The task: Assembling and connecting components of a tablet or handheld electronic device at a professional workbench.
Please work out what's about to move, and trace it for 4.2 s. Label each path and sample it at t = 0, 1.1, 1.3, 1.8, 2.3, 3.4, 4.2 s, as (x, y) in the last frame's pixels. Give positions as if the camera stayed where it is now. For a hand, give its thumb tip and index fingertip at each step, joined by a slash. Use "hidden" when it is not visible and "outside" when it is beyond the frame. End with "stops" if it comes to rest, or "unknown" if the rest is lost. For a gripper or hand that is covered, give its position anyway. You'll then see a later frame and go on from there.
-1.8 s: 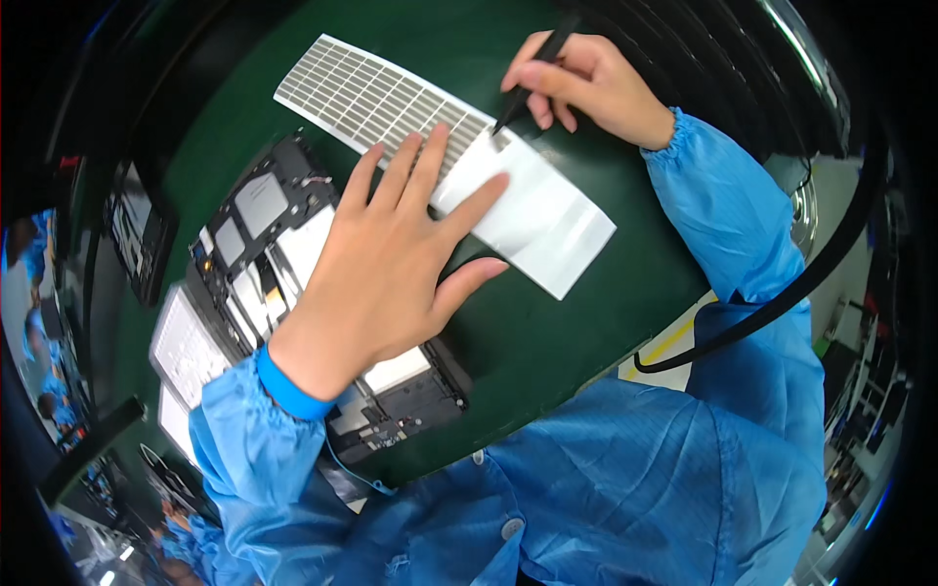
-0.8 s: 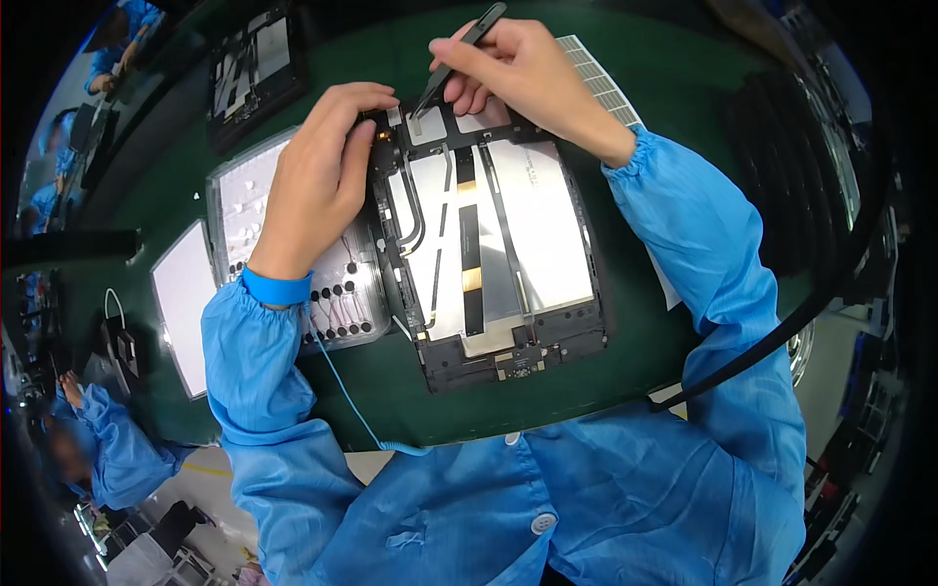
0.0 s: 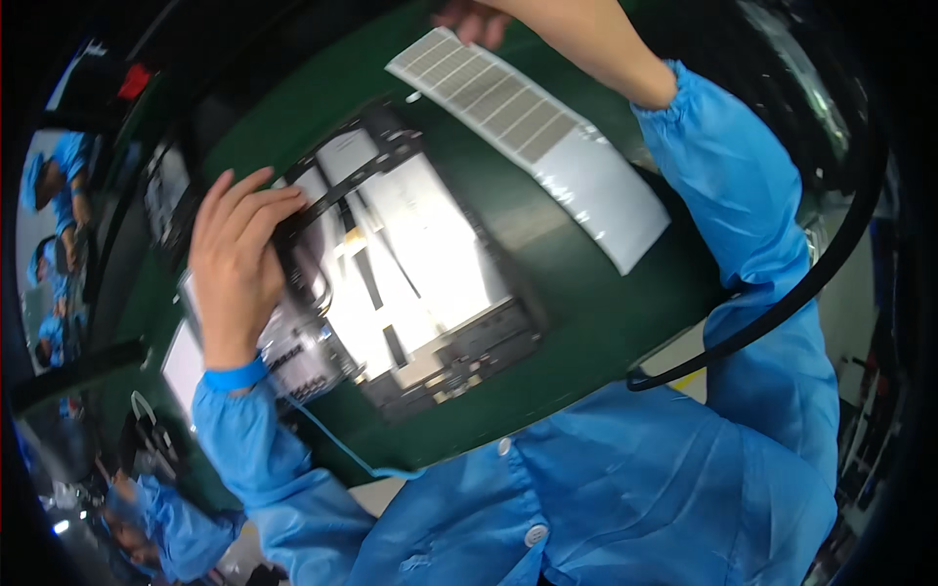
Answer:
black tweezers: hidden (608, 90) (609, 75) (417, 61) (410, 85) (259, 173) (198, 254)
left hand: (268, 220)/(300, 190) (546, 194)/(574, 164) (549, 209)/(577, 172) (339, 156)/(346, 132) (347, 164)/(363, 146) (192, 314)/(193, 293) (235, 317)/(226, 312)
right hand: outside (594, 96)/(587, 98) (602, 67)/(592, 77) (408, 57)/(407, 73) (405, 70)/(408, 74) (290, 230)/(273, 229) (217, 295)/(200, 273)

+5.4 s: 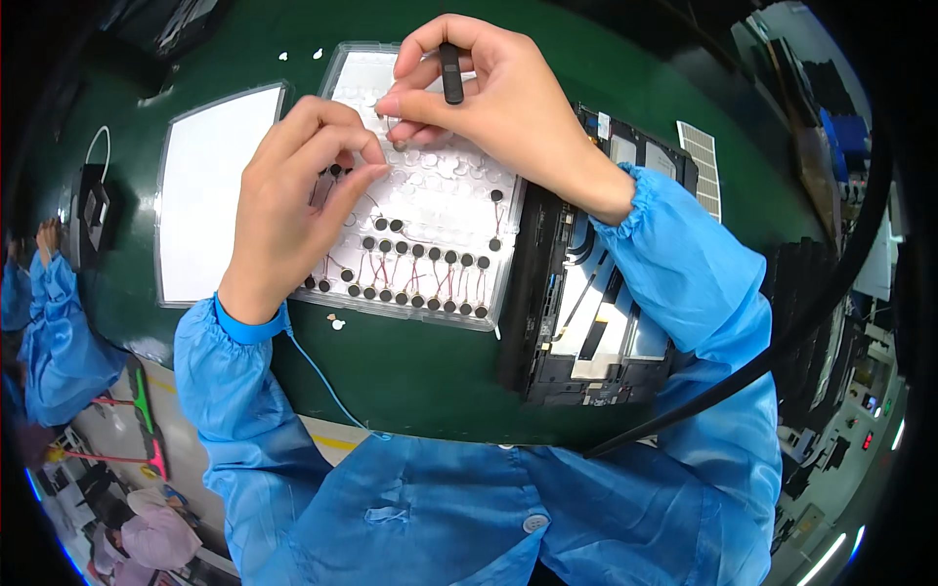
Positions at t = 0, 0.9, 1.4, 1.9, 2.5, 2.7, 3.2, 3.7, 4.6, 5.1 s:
black tweezers: (451, 73) (437, 76) (556, 74) (741, 182) (689, 165) (677, 167) (707, 276) (738, 263) (770, 249) (703, 261)
open tablet chassis: (608, 278) (608, 278) (608, 278) (608, 278) (608, 278) (608, 278) (599, 270) (668, 39) hidden hidden
coin vibration motor with wires: (385, 114) (376, 118) (448, 99) (687, 181) (654, 184) (655, 184) hidden hidden hidden hidden
left hand: (376, 172)/(371, 156) (382, 134)/(370, 75) (440, 105)/(426, 91) (670, 180)/(673, 168) (652, 193)/(651, 180) (656, 190)/(651, 175) (623, 157)/(634, 108) (633, 97)/(586, 27) (648, 309)/(675, 294) (636, 314)/(648, 285)
right hand: (387, 100)/(395, 75) (390, 106)/(405, 93) (502, 101)/(491, 83) (705, 178)/(719, 171) (657, 177)/(670, 149) (659, 174)/(668, 152) (671, 281)/(699, 273) (726, 51)/(715, 41) (767, 237)/(743, 219) (668, 293)/(691, 253)

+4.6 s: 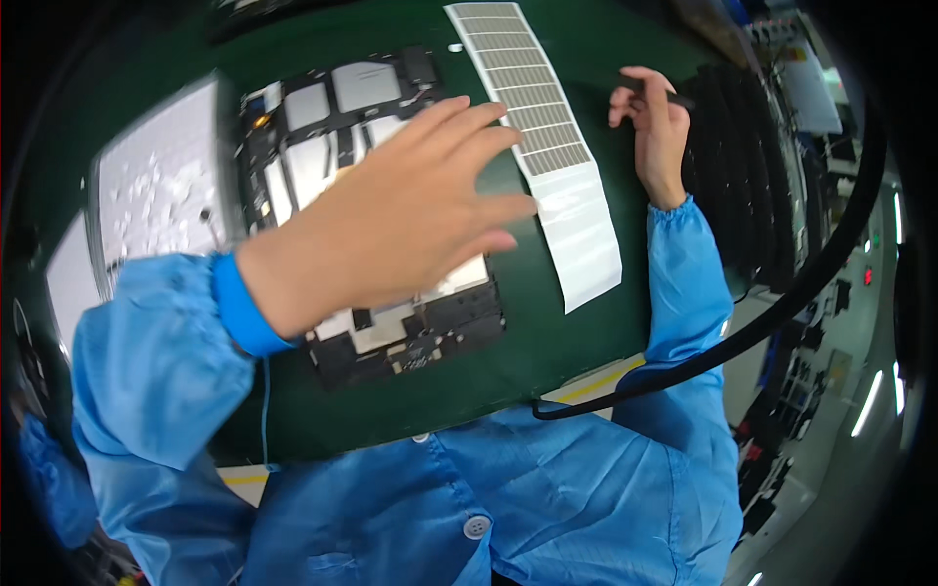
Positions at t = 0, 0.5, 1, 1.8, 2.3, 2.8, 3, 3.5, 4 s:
black tweezers: (663, 95) (573, 141) (587, 159) (582, 152) (625, 141) (611, 138) (609, 132) (542, 50) (395, 55)
white sheet of gray adhesive strips: (551, 154) (551, 154) (526, 161) (527, 159) (530, 143) stops
left hand: (491, 229)/(524, 194) (485, 241)/(500, 199) (481, 208)/(500, 153) (490, 218)/(524, 188) (508, 239)/(512, 202) (505, 235)/(517, 200) (494, 236)/(516, 197) (288, 151)/(300, 56) (286, 152)/(290, 102)
right hand: (651, 82)/(613, 77) (544, 196)/(546, 137) (540, 192)/(554, 157) (548, 196)/(554, 156) (610, 132)/(593, 138) (593, 140)/(585, 138) (602, 129)/(587, 130) (557, 36)/(520, 41) (385, 50)/(384, 53)

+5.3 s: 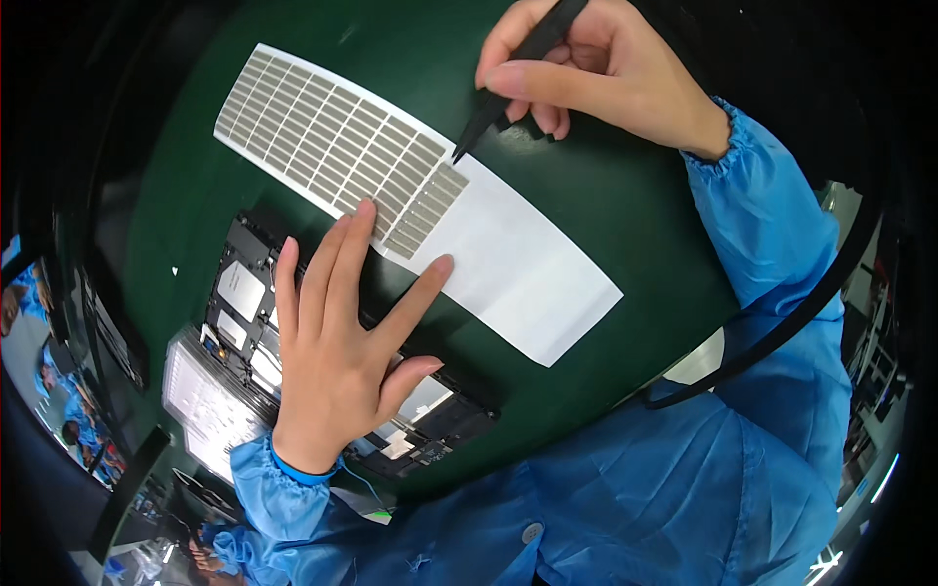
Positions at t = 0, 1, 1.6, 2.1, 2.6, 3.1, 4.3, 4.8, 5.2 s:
black tweezers: (520, 67) (266, 149) (238, 149) (285, 77) (210, 383) (203, 423) (166, 388) (159, 377) (146, 405)
coin vibration motor with wires: hidden hidden hidden hidden hidden hidden (199, 419) (194, 406) (179, 421)
left hand: (450, 356)/(436, 265) (225, 305)/(223, 277) (261, 313)/(261, 267) (205, 427)/(193, 409) (196, 427)/(189, 417) (180, 422)/(175, 409) (208, 419)/(196, 427) (216, 416)/(209, 421) (190, 429)/(182, 429)
right hand: (510, 72)/(494, 70) (248, 159)/(259, 153) (214, 187)/(224, 181) (257, 105)/(263, 103) (259, 395)/(244, 409) (237, 432)/(217, 432) (182, 414)/(163, 394) (175, 403)/(159, 384) (165, 412)/(145, 405)

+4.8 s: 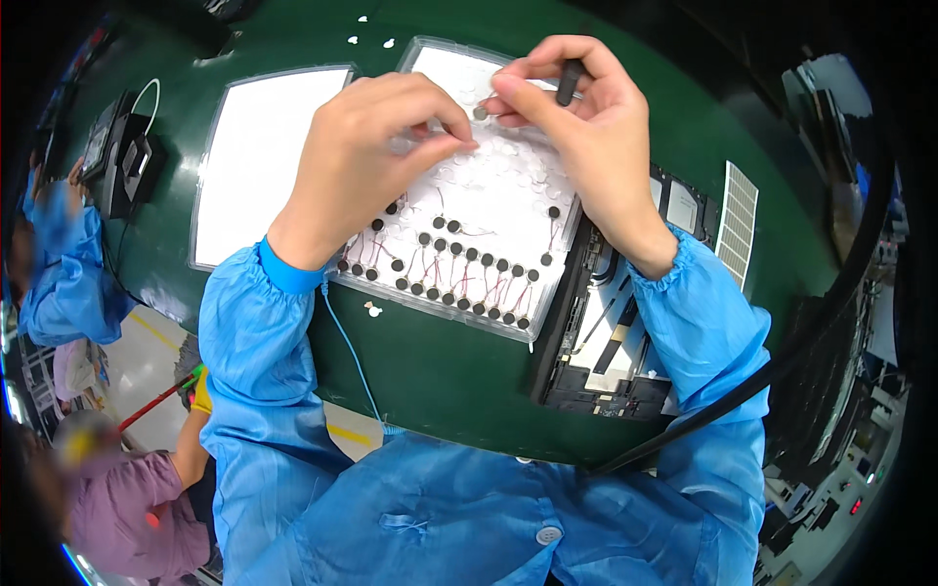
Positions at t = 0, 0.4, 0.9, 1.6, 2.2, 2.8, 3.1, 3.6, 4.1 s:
black tweezers: (569, 81) (608, 82) (729, 179) (716, 192) (715, 198) (712, 206) (738, 256) hidden hidden
open tablet chassis: (623, 300) (623, 300) (623, 300) (623, 300) (623, 300) (623, 300) (623, 300) (687, 254) (647, 50)
coin vibration motor with wires: (482, 111) (509, 97) (669, 182) (679, 214) (676, 222) (677, 224) hidden hidden hidden
left hand: (457, 144)/(456, 134) (498, 116)/(473, 93) (652, 188)/(670, 169) (684, 223)/(686, 211) (675, 232)/(669, 219) (667, 226)/(662, 211) (631, 228)/(637, 183) (599, 237)/(607, 182) (573, 247)/(591, 203)
right hand: (503, 85)/(517, 59) (535, 80)/(554, 52) (689, 177)/(693, 152) (674, 216)/(690, 185) (676, 225)/(688, 188) (682, 223)/(696, 201) (688, 272)/(710, 258) (758, 259)/(788, 256) (696, 44)/(706, 42)

